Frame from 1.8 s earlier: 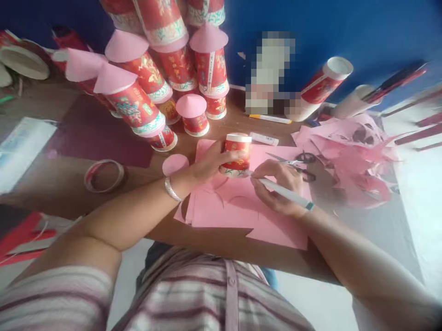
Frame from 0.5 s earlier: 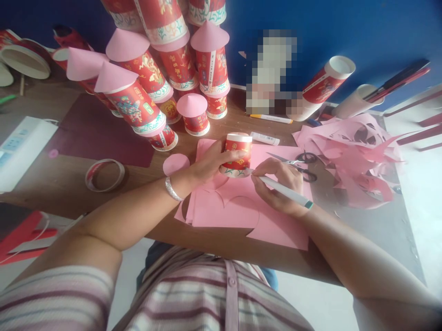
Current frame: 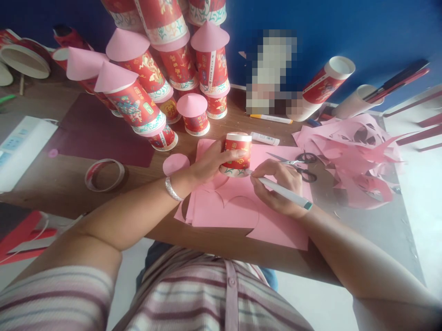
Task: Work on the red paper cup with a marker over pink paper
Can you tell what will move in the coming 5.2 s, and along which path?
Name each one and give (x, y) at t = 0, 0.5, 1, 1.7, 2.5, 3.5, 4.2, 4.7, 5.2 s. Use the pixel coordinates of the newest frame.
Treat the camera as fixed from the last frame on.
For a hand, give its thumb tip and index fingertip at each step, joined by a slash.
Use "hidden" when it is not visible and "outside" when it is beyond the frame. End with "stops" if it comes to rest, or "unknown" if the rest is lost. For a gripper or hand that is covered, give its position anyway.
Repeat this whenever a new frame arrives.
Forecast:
left hand: (254, 155)/(243, 151) (252, 153)/(244, 150) (242, 146)/(246, 137) (254, 155)/(243, 148) stops

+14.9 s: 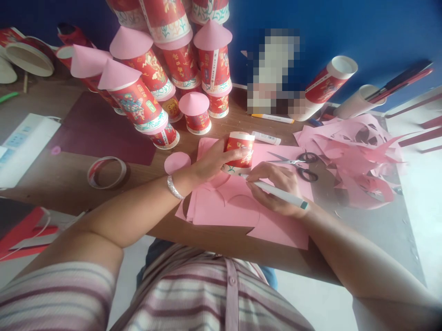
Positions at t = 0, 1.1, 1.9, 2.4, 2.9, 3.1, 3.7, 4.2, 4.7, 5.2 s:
white marker with green end: (280, 193) (284, 189) (282, 192) (284, 191) (284, 196) (283, 196) (281, 193) (281, 192) (280, 192) (289, 189)
right hand: (250, 180)/(248, 186) (254, 175)/(252, 181) (254, 176)/(253, 184) (256, 177)/(254, 184) (254, 179)/(252, 188) (253, 180)/(249, 189) (251, 177)/(250, 185) (253, 177)/(250, 183) (252, 175)/(248, 183) (258, 174)/(254, 179)

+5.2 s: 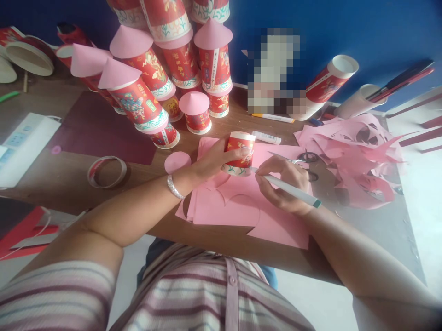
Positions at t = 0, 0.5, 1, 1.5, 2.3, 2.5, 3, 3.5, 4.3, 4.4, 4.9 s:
left hand: (255, 152)/(249, 146) (255, 152)/(250, 145) (256, 154)/(252, 146) (256, 154)/(250, 145) (255, 151)/(246, 147) (252, 148)/(245, 148) (248, 143)/(248, 141) (254, 151)/(247, 146) (254, 149)/(242, 152) (253, 150)/(244, 152) (255, 154)/(246, 148)
right hand: (258, 174)/(254, 179) (255, 175)/(252, 182) (255, 174)/(252, 181) (256, 173)/(253, 180) (257, 176)/(258, 180) (256, 178)/(256, 183) (257, 178)/(256, 183) (255, 178)/(255, 182) (251, 179)/(250, 187) stops

